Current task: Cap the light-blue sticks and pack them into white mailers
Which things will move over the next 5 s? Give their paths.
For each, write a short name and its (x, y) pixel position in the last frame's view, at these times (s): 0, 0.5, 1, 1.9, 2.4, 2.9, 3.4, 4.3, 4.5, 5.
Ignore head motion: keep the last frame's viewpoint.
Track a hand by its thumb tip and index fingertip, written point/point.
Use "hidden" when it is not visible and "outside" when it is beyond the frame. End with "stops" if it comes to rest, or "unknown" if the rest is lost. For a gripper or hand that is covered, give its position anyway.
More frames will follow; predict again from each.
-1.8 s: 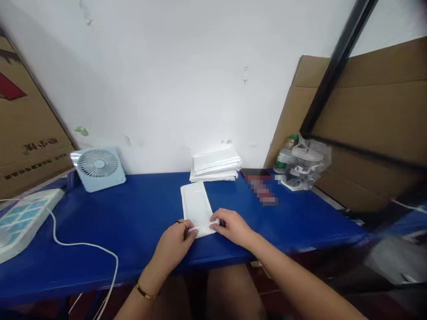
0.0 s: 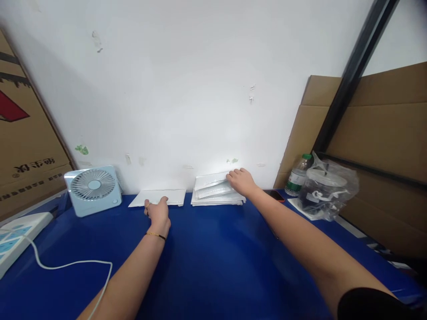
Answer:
white bubble mailer with open flap: (215, 181) (190, 217) (175, 221) (157, 200) (134, 192) (125, 239) stops
bunch of light-blue sticks: hidden hidden (225, 236) (202, 233) (198, 235) (223, 245) stops
right hand: (234, 179)/(231, 180) (213, 226)/(208, 218) (225, 254)/(216, 218) (198, 245)/(196, 226) (204, 236)/(200, 220) (247, 229)/(245, 226) (231, 224)/(231, 222) (233, 237)/(233, 233) (232, 228)/(233, 225) (238, 237)/(238, 233)

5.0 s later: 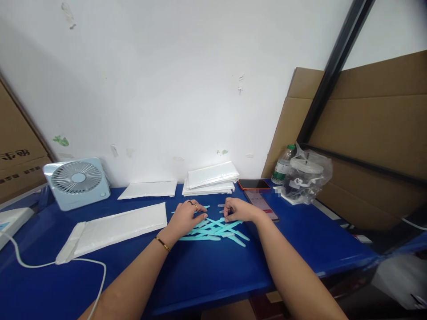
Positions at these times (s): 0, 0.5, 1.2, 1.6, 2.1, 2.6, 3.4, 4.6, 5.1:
left hand: (207, 215)/(207, 212) (196, 212)/(195, 209) (197, 210)/(195, 210) (195, 221)/(192, 222) (196, 210)/(195, 210) (202, 214)/(201, 217) (200, 217)/(198, 222) (194, 213)/(194, 209) (204, 219)/(203, 216)
right hand: (227, 222)/(226, 219) (226, 207)/(226, 206) (217, 207)/(218, 209) (207, 221)/(208, 218) (243, 222)/(238, 215) (220, 217)/(220, 214) (219, 218)/(220, 216) (227, 216)/(228, 213) (223, 222)/(223, 220)

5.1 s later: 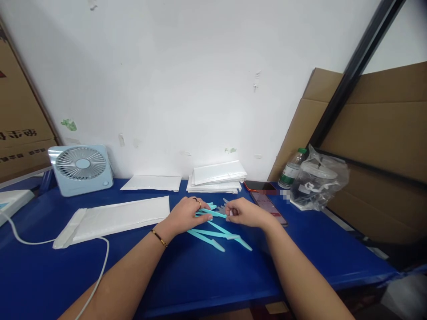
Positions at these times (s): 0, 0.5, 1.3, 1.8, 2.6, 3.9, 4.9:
bunch of light-blue sticks: (209, 220) (209, 220) (209, 220) (209, 220) (209, 220) (209, 220) (205, 210)
light-blue stick: (205, 239) (205, 239) (205, 239) (205, 239) (205, 239) (205, 204) (219, 187)
left hand: (211, 215)/(209, 213) (200, 209)/(200, 205) (199, 208)/(197, 210) (214, 222)/(213, 217) (200, 212)/(199, 208) (200, 205)/(199, 205) (204, 213)/(200, 192)
right hand: (229, 220)/(229, 219) (231, 212)/(231, 210) (229, 208)/(231, 207) (237, 231)/(234, 228) (226, 207)/(227, 205) (228, 199)/(225, 198) (236, 191)/(235, 189)

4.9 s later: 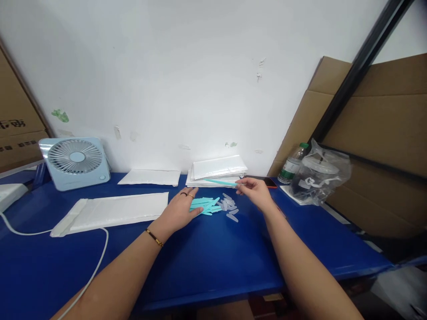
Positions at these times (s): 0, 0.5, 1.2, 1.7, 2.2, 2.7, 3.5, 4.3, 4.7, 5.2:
bunch of light-blue sticks: (205, 206) (213, 229) (205, 228) stops
light-blue stick: (220, 182) (204, 195) (207, 205) (207, 205) (207, 205) hidden hidden hidden hidden hidden
left hand: (204, 208)/(199, 187) (209, 231)/(212, 223) (196, 195)/(194, 203) (195, 197)/(195, 204) (199, 200)/(199, 205) (209, 227)/(205, 225) (197, 202)/(194, 204) (201, 208)/(197, 210) (199, 204)/(195, 205) (202, 207)/(200, 204)
right hand: (236, 186)/(235, 184) (220, 197)/(218, 194) (228, 205)/(223, 205) (226, 196)/(221, 194) (218, 201)/(214, 199) (225, 207)/(223, 204) (223, 202)/(222, 203) (227, 200)/(228, 201) (224, 203)/(224, 203) (225, 204)/(222, 203)

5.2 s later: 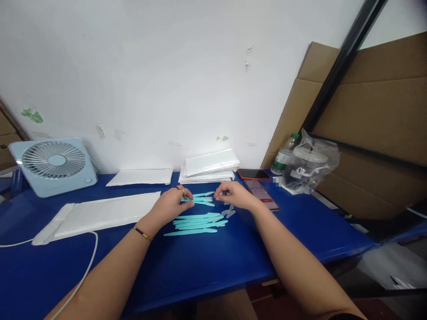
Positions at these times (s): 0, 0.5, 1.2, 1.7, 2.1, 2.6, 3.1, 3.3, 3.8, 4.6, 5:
small translucent cap: hidden hidden (236, 215) (236, 216) (225, 193) (217, 185) (222, 186) (213, 190) hidden hidden hidden
left hand: (195, 204)/(193, 200) (195, 209)/(190, 212) (195, 205)/(190, 208) (199, 218)/(194, 216) (196, 206)/(194, 211) (197, 195)/(193, 212) (196, 194)/(192, 211) (198, 195)/(194, 213) (195, 208)/(194, 203) (194, 206)/(194, 204) (197, 218)/(197, 221)
right hand: (218, 199)/(215, 198) (226, 208)/(226, 207) (218, 202)/(217, 201) (236, 216)/(238, 213) (224, 197)/(221, 192) (223, 183)/(222, 181) (224, 182)/(225, 184) (219, 186)/(219, 188) (229, 202)/(228, 201) (219, 199)/(217, 200) (224, 198)/(223, 198)

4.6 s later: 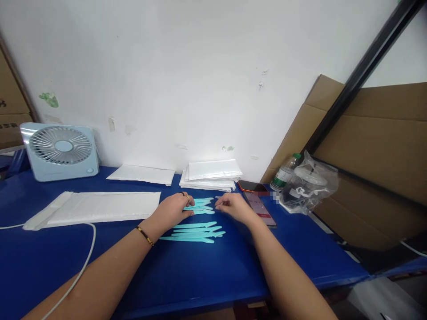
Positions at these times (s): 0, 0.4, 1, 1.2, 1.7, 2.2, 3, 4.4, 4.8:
left hand: (194, 212)/(193, 209) (195, 224)/(194, 227) (189, 215)/(186, 222) (190, 215)/(187, 222) (195, 224)/(195, 219) (188, 218)/(186, 223) (198, 234)/(195, 228) (190, 217)/(191, 219) (191, 228)/(192, 230)
right hand: (219, 207)/(217, 208) (223, 207)/(223, 207) (219, 218)/(216, 218) (219, 217)/(216, 217) (229, 199)/(225, 199) (225, 216)/(224, 213) (227, 202)/(222, 199) (218, 216)/(215, 215) (225, 201)/(223, 202)

